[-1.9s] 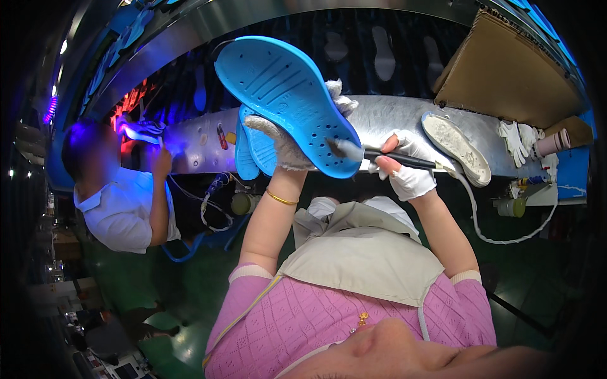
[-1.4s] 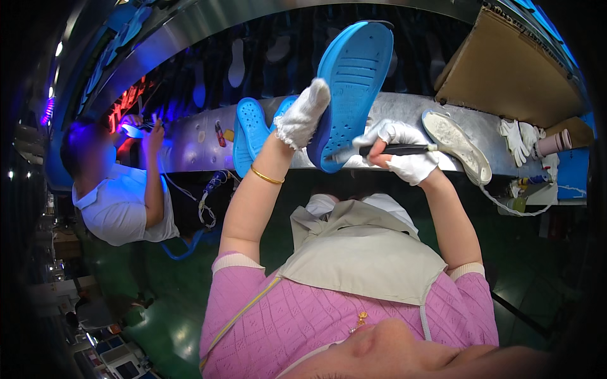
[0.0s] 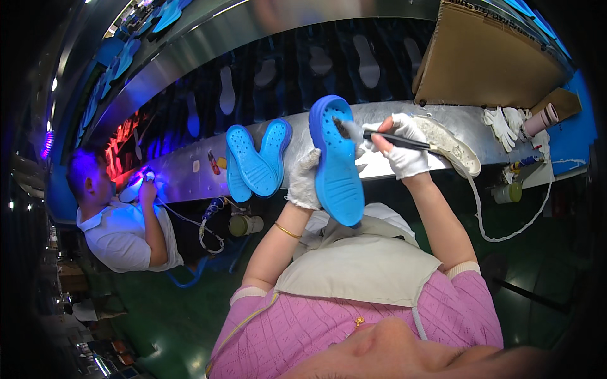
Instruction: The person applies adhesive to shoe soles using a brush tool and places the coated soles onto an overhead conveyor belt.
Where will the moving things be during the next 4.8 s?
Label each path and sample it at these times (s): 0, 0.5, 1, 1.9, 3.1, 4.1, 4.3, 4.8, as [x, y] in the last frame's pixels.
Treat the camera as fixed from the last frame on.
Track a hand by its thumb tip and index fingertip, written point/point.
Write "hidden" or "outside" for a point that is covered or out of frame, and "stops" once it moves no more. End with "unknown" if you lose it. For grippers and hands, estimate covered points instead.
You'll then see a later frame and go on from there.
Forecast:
black-handled glue brush with hose: [387, 138] [360, 170] [358, 173] [355, 179] [360, 170] [369, 162] [370, 155] [378, 106]
blue shoe sole: [337, 159] [328, 152] [308, 140] [304, 99] [346, 107] [334, 108] [328, 117] [334, 134]
left hand: [317, 147]/[344, 134] [292, 132]/[330, 122] [265, 123]/[313, 109] [266, 126]/[315, 99] [300, 90]/[332, 98] [301, 108]/[337, 104] [293, 118]/[330, 113] [295, 133]/[341, 126]
right hand: [371, 137]/[380, 131] [346, 169]/[349, 161] [345, 178]/[347, 170] [339, 188]/[341, 181] [349, 181]/[348, 177] [353, 166]/[356, 158] [346, 167]/[346, 157] [362, 112]/[367, 106]

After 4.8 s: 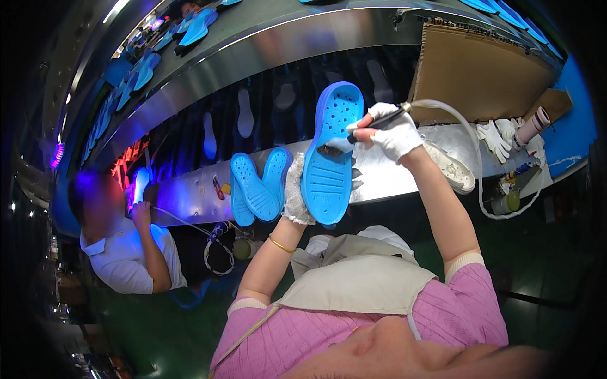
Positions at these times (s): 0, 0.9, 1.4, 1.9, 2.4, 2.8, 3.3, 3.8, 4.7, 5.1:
black-handled glue brush with hose: [370, 127] [377, 173] [373, 160] [350, 110] [411, 118] [406, 141] [389, 161] [389, 172] [346, 180] [342, 215]
blue shoe sole: [331, 153] [320, 152] [321, 151] [338, 179] [261, 17] outside outside outside hidden hidden
blue shoe sole: [197, 28] [197, 28] [197, 28] [197, 28] [197, 28] [197, 28] [171, 51] [304, 217] [328, 202] [319, 199]
left hand: [296, 154]/[338, 147] [291, 151]/[327, 145] [290, 153]/[324, 147] [308, 168]/[351, 161] [225, 14]/[271, 9] [197, 47]/[193, 31] [108, 72]/[126, 57] [257, 174]/[305, 165] [277, 182]/[313, 165] [268, 174]/[320, 162]
right hand: [356, 132]/[361, 127] [369, 172]/[368, 169] [360, 180]/[364, 170] [348, 123]/[349, 109] [421, 133]/[426, 122] [395, 150]/[403, 142] [377, 166]/[382, 160] [373, 176]/[383, 165] [332, 188]/[336, 174] [335, 217]/[336, 210]

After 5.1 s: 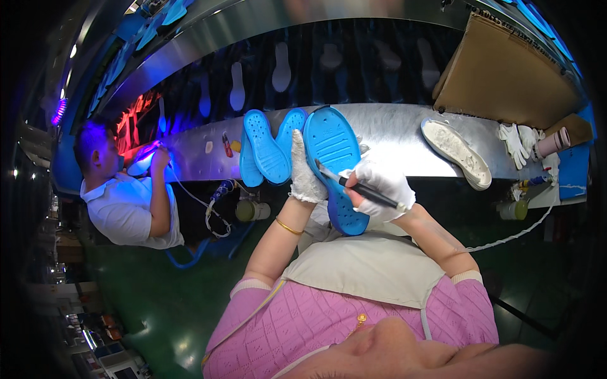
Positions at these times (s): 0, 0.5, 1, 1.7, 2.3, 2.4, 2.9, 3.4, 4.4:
black-handled glue brush with hose: [360, 189] [385, 163] [371, 172] [377, 152] [387, 135] [388, 138] [399, 141] [392, 162] [390, 155]
blue shoe sole: [337, 169] [337, 143] [298, 109] [350, 99] [351, 116] [346, 113] [327, 145] [356, 160] [334, 134]
left hand: [287, 135]/[343, 130] [307, 140]/[355, 137] [264, 130]/[323, 87] [321, 93]/[355, 94] [358, 85]/[359, 96] [354, 83]/[356, 96] [302, 105]/[339, 111] [323, 131]/[356, 126] [287, 120]/[339, 108]
right hand: [352, 190]/[356, 183] [373, 169]/[375, 167] [360, 181]/[363, 173] [370, 165]/[372, 159] [376, 149]/[379, 142] [378, 147]/[380, 142] [389, 144]/[397, 132] [377, 162]/[385, 153] [377, 159]/[381, 150]

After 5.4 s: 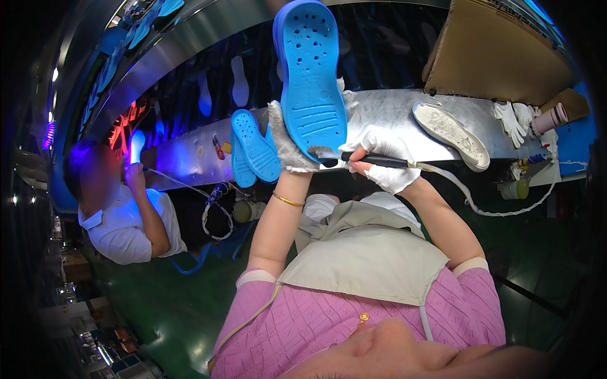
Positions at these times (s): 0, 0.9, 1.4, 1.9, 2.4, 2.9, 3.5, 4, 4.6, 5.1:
black-handled glue brush with hose: [366, 159] [383, 142] [383, 128] [382, 145] [433, 109] [430, 114] [410, 128] [398, 139] [353, 152] [350, 183]
blue shoe sole: [311, 81] [366, 111] [368, 115] [337, 112] [289, 30] outside outside outside hidden hidden
blue shoe sole: hidden outside outside outside outside outside [165, 38] [315, 187] [337, 163] [327, 164]
left hand: [267, 105]/[318, 78] [338, 81]/[353, 97] [340, 86]/[366, 102] [303, 99]/[339, 101] [230, 16]/[313, 9] [194, 2]/outside [71, 86]/[91, 75] [261, 143]/[323, 135] [283, 137]/[327, 122] [274, 133]/[329, 122]
right hand: [354, 167]/[359, 160] [370, 159]/[372, 153] [375, 135]/[377, 128] [372, 148]/[374, 138] [418, 120]/[424, 112] [412, 124]/[420, 115] [395, 134]/[400, 127] [381, 141]/[390, 131] [342, 154]/[347, 142] [344, 182]/[348, 174]

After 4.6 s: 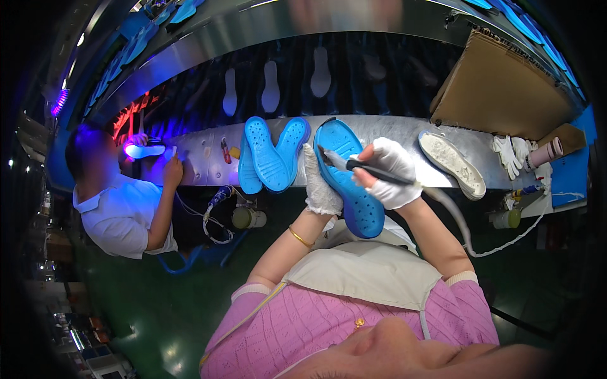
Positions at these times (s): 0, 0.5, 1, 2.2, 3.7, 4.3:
black-handled glue brush with hose: [368, 169] [362, 196] [387, 191] [390, 159] [406, 150] [388, 167]
blue shoe sole: [348, 178] [339, 178] [345, 169] [319, 106] [308, 126] [354, 171]
left hand: [303, 147]/[343, 139] [294, 142]/[345, 139] [313, 159]/[359, 156] [271, 128]/[340, 88] [265, 93]/[314, 91] [323, 146]/[356, 144]
right hand: [357, 169]/[364, 158] [356, 195]/[361, 188] [376, 196]/[379, 190] [382, 165]/[388, 157] [395, 156]/[403, 147] [373, 166]/[380, 155]

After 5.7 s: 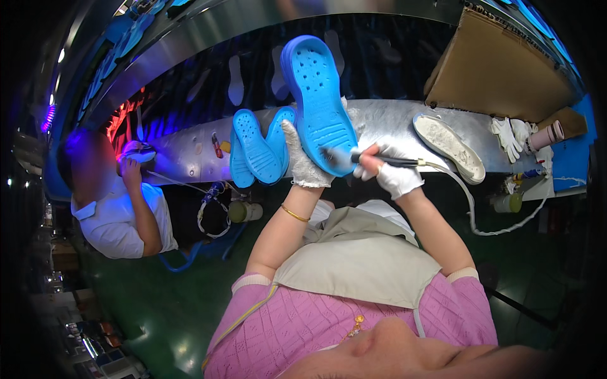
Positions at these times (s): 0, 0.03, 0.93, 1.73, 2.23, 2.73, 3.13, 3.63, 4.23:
black-handled glue brush with hose: [376, 159] [377, 155] [376, 161] [368, 155] [403, 149] [389, 157] [376, 146] [410, 83] [388, 144]
blue shoe sole: [320, 106] [318, 105] [318, 85] [368, 116] [368, 126] [352, 108] [345, 114] [354, 137] [331, 118]
left hand: [283, 121]/[334, 103] [281, 122]/[332, 101] [272, 94]/[331, 82] [338, 90]/[355, 106] [347, 94]/[365, 115] [313, 103]/[356, 103] [306, 117]/[339, 112] [315, 128]/[361, 127] [306, 112]/[337, 110]
right hand: [356, 173]/[360, 166] [360, 166]/[364, 159] [366, 169]/[370, 163] [359, 166]/[359, 160] [389, 162]/[389, 153] [370, 162]/[373, 157] [357, 155]/[363, 147] [390, 86]/[395, 83] [384, 148]/[381, 143]

